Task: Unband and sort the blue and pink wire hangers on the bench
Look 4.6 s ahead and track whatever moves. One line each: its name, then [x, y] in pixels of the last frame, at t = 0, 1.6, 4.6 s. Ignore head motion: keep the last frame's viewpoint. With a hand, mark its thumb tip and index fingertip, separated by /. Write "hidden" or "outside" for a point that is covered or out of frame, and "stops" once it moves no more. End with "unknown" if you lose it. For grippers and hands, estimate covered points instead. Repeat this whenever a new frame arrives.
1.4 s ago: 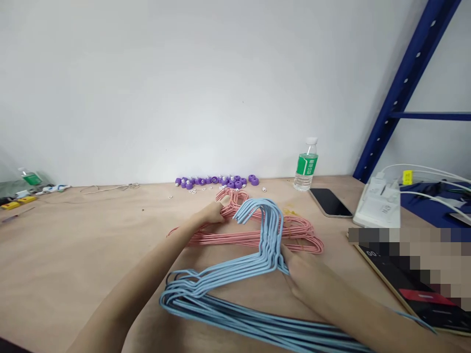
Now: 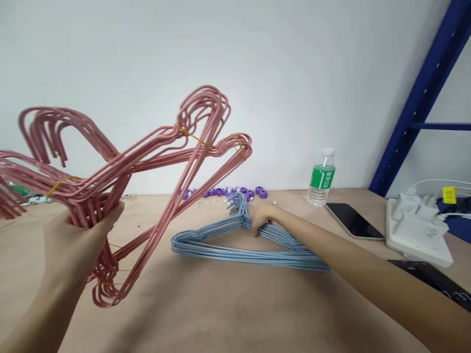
bunch of pink wire hangers: [144, 186] [175, 210] [233, 260]
bunch of pink wire hangers: [158, 196] [191, 214] [230, 265]
yellow rubber band: [195, 138] [218, 163] [295, 245]
yellow rubber band: [57, 186] [127, 202] [195, 231]
yellow rubber band: [241, 144] [255, 169] [329, 272]
left hand: [126, 207]/[114, 211] [161, 220]/[157, 215] [212, 244]/[204, 254]
right hand: [249, 234]/[251, 231] [250, 227]/[252, 222] [301, 197]/[292, 199]

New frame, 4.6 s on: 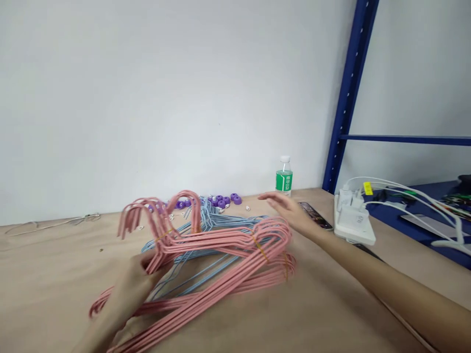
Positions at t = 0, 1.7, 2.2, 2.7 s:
bunch of pink wire hangers: [202, 270] [224, 327] [231, 326] [242, 309]
bunch of pink wire hangers: [199, 275] [234, 308] [241, 310] [239, 303]
yellow rubber band: [258, 245] [326, 304] hidden hidden
yellow rubber band: [161, 245] [202, 295] hidden hidden
left hand: [179, 256]/[172, 268] [191, 307]/[214, 284] [212, 281]/[223, 273] unknown
right hand: [262, 200]/[257, 203] [366, 250]/[365, 276] [230, 268]/[223, 262] [239, 232]/[235, 232]

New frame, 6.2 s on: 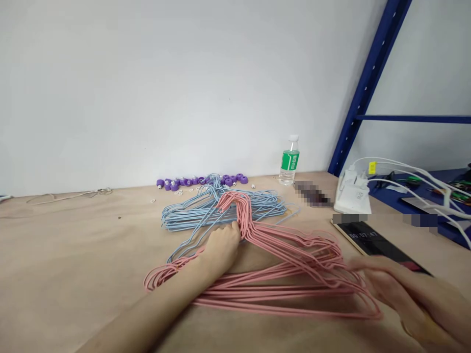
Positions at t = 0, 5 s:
bunch of pink wire hangers: [258, 270] [247, 229]
left hand: [223, 241]/[233, 234] [232, 202]/[210, 212]
right hand: [348, 258]/[324, 253] [322, 207]/[331, 231]

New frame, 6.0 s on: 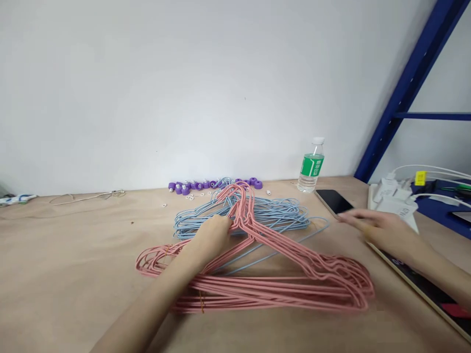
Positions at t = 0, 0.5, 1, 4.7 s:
bunch of pink wire hangers: [254, 265] [207, 284] [266, 275] [303, 279]
bunch of pink wire hangers: [261, 270] [266, 266] [266, 261] [266, 261]
yellow rubber band: hidden hidden [306, 237] [304, 176]
left hand: [226, 232]/[229, 241] [183, 254]/[177, 265] [240, 250]/[228, 262] [280, 254]/[292, 260]

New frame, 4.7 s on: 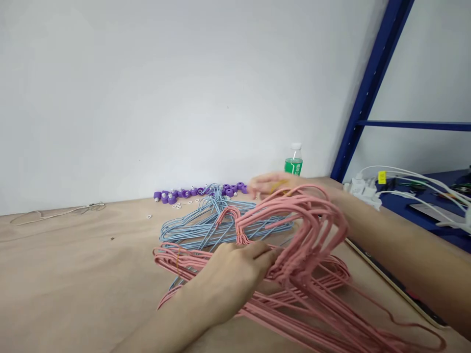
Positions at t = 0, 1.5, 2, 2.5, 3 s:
bunch of pink wire hangers: [287, 284] [280, 280] [284, 283] [287, 287] [246, 264]
yellow rubber band: [280, 184] [274, 186] [313, 199] hidden hidden
left hand: [265, 261]/[277, 266] [263, 258]/[264, 260] [259, 267]/[270, 282] [247, 280]/[268, 289] [214, 230]/[214, 243]
right hand: [258, 195]/[259, 199] [280, 183]/[291, 199] [299, 206]/[298, 207] unknown

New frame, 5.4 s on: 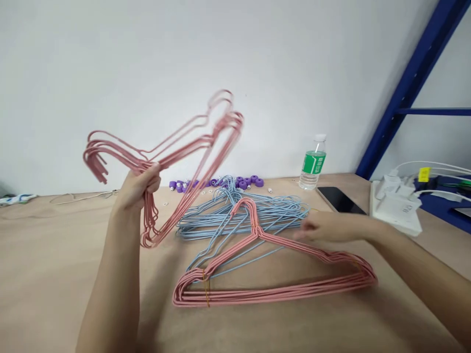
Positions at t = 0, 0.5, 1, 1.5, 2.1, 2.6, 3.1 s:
bunch of pink wire hangers: [173, 172] [198, 188] [238, 239] [243, 237] [248, 261] stops
bunch of pink wire hangers: [265, 267] [272, 260] [279, 271] [263, 267] [278, 257] [261, 254] [252, 252]
yellow rubber band: [364, 270] [372, 261] [386, 284] [387, 280] [390, 273] [409, 284] [431, 298]
left hand: [161, 170]/[155, 175] [198, 170]/[186, 179] [249, 216]/[236, 211] [227, 219]/[220, 236] [269, 232]/[249, 238] [253, 219]/[228, 229] [254, 217]/[235, 226]
right hand: [296, 234]/[309, 242] [307, 245]/[281, 244] [311, 255]/[281, 248] [290, 246]/[273, 242] [323, 257]/[312, 265] [318, 218]/[322, 230] unknown

